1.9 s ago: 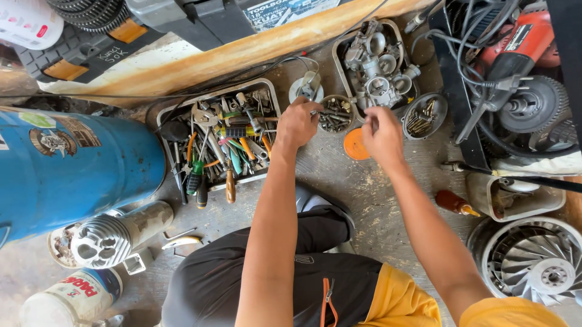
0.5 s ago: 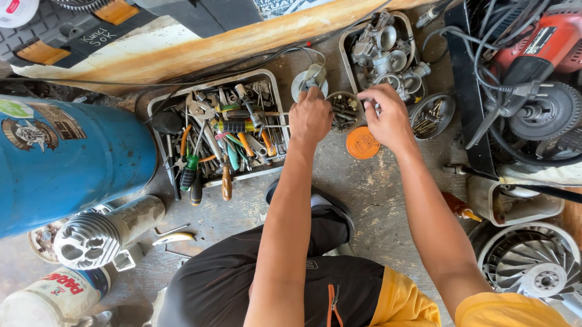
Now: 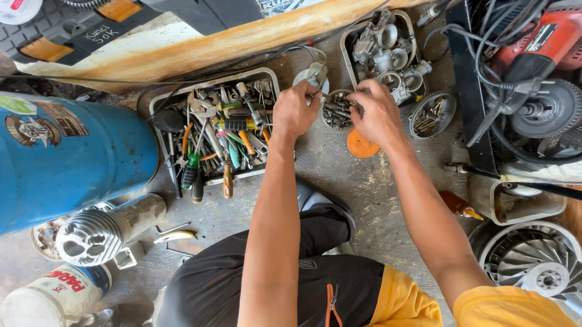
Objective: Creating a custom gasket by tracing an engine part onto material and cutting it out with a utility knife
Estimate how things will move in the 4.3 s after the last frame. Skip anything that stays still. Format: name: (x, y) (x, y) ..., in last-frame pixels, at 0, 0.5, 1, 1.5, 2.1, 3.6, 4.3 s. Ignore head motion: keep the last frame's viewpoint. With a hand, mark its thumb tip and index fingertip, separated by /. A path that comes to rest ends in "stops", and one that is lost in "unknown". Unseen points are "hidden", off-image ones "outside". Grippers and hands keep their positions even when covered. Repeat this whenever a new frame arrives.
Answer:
small metal hole punch: hidden hidden hidden (330, 103) (360, 100) (345, 103) (293, 83)
left hand: (318, 99)/(315, 96) (324, 105)/(325, 96) (326, 108)/(330, 98) (330, 108)/(331, 102) (341, 113)/(343, 105) (336, 106)/(337, 94) (287, 74)/(284, 63)
right hand: (354, 107)/(350, 101) (349, 105)/(350, 101) (356, 107)/(354, 106) (359, 117)/(359, 115) (382, 94)/(386, 92) (357, 112)/(359, 103) (344, 101)/(341, 91)

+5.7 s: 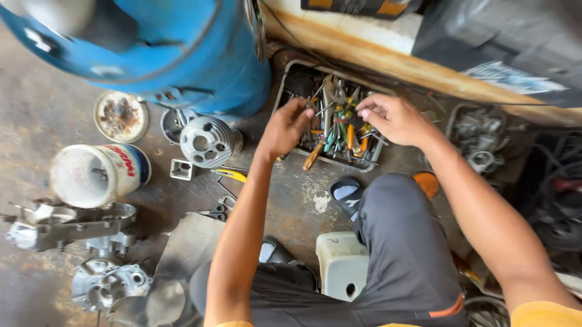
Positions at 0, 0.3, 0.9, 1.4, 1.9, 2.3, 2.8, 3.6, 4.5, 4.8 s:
small metal hole punch: (314, 109) (395, 75) hidden hidden hidden hidden hidden hidden hidden hidden
left hand: (314, 114)/(318, 111) (404, 113)/(414, 112) unknown
right hand: (368, 115)/(362, 110) (448, 149)/(431, 143) unknown

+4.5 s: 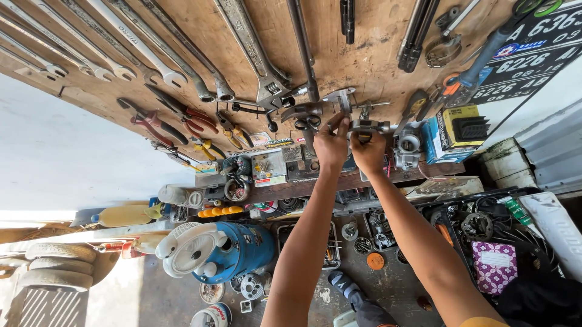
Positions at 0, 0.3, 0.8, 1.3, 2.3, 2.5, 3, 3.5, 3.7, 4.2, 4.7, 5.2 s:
small metal hole punch: hidden hidden hidden hidden (301, 167) (309, 145) (318, 128) (281, 193) (269, 214) outside outside outside
claw hammer with black and yellow handle: (367, 130) (365, 129) (361, 123) (357, 126) (367, 121) (367, 122) (359, 115) (358, 145) (315, 211) outside outside outside
left hand: (346, 122)/(343, 114) (344, 124)/(343, 110) (337, 124)/(337, 113) (333, 129)/(331, 117) (310, 159)/(314, 152) (313, 149)/(324, 139) (324, 129)/(333, 128) (302, 172)/(307, 165) (277, 219)/(268, 207) outside outside outside
right hand: (354, 132)/(352, 143) (352, 129)/(352, 138) (344, 122)/(347, 130) (343, 123)/(343, 134) (351, 124)/(352, 135) (348, 126)/(351, 131) (342, 120)/(346, 125) (349, 148)/(357, 142) (308, 211)/(307, 209) outside outside outside

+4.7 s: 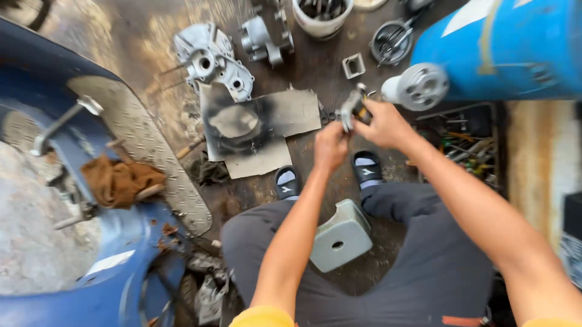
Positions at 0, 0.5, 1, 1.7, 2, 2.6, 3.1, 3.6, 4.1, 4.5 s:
small metal hole punch: (391, 156) (326, 130) (297, 119) (304, 112) (303, 112) (303, 111) (303, 111) (299, 112) (306, 109) (310, 110)
claw hammer with black and yellow handle: (356, 107) (330, 84) (319, 105) (310, 101) (308, 101) (308, 101) (308, 101) (305, 104) (328, 103) (322, 107)
left hand: (352, 135)/(349, 134) (309, 137)/(298, 117) (307, 128)/(304, 124) (302, 115)/(306, 109) (301, 115)/(307, 110) (300, 115)/(307, 110) (300, 114)/(306, 110) (304, 112)/(305, 113) (301, 111)/(306, 108) (305, 111)/(308, 108)
right hand: (352, 123)/(365, 117) (327, 97)/(330, 96) (316, 116)/(319, 116) (305, 113)/(309, 115) (304, 112)/(307, 115) (303, 110)/(307, 114) (303, 109)/(307, 113) (301, 111)/(305, 115) (325, 116)/(328, 103) (322, 121)/(325, 112)

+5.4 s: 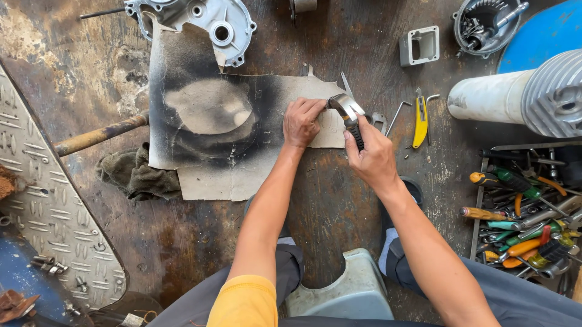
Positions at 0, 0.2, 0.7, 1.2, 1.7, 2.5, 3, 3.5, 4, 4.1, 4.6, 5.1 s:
small metal hole punch: (326, 104) (326, 104) (328, 105) (330, 105) (328, 105) (326, 105) (317, 100) (313, 106) (318, 108) (316, 108) (306, 103) (305, 100)
claw hammer with black and yellow handle: (347, 112) (347, 112) (345, 118) (357, 107) (351, 116) (357, 106) (370, 104) (365, 97) (350, 87) (351, 87) (353, 87) (359, 87)
left hand: (321, 104)/(327, 104) (321, 104)/(328, 104) (319, 104)/(328, 103) (318, 103)/(328, 102) (314, 108)/(330, 102) (316, 105)/(329, 103) (322, 104)/(323, 104) (318, 108)/(320, 105) (327, 108)/(326, 105) (326, 108)/(327, 104) (322, 104)/(317, 102) (314, 98)/(311, 95)
right hand: (348, 132)/(354, 115) (347, 133)/(354, 114) (341, 136)/(351, 119) (354, 130)/(361, 110) (349, 134)/(359, 118) (354, 127)/(365, 112) (364, 125)/(372, 112) (360, 113)/(362, 111) (337, 110)/(353, 104) (338, 111)/(355, 104) (342, 111)/(356, 103) (348, 111)/(361, 104)

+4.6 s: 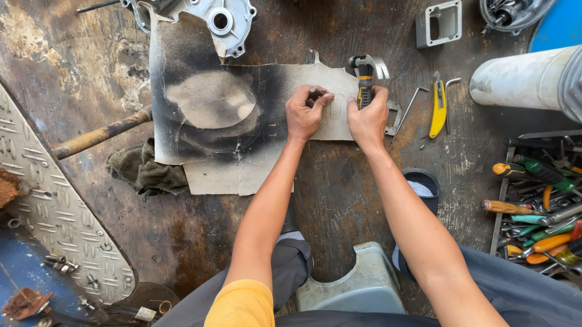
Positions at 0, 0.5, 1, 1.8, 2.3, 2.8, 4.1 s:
small metal hole punch: (314, 92) (313, 89) (326, 110) (346, 114) (347, 116) (348, 117) (347, 121)
claw hammer with black and yellow handle: (366, 73) (372, 72) (379, 102) (374, 84) (374, 85) (374, 86) (367, 92)
left hand: (332, 93)/(326, 91) (323, 86)/(320, 83) (338, 114)/(336, 107) (346, 119)/(347, 115) stops
right hand: (353, 99)/(369, 90) (360, 99)/(374, 91) (366, 124)/(377, 115) (359, 117)/(376, 101) (359, 117)/(375, 100) (360, 117)/(376, 101) (357, 123)/(373, 105)

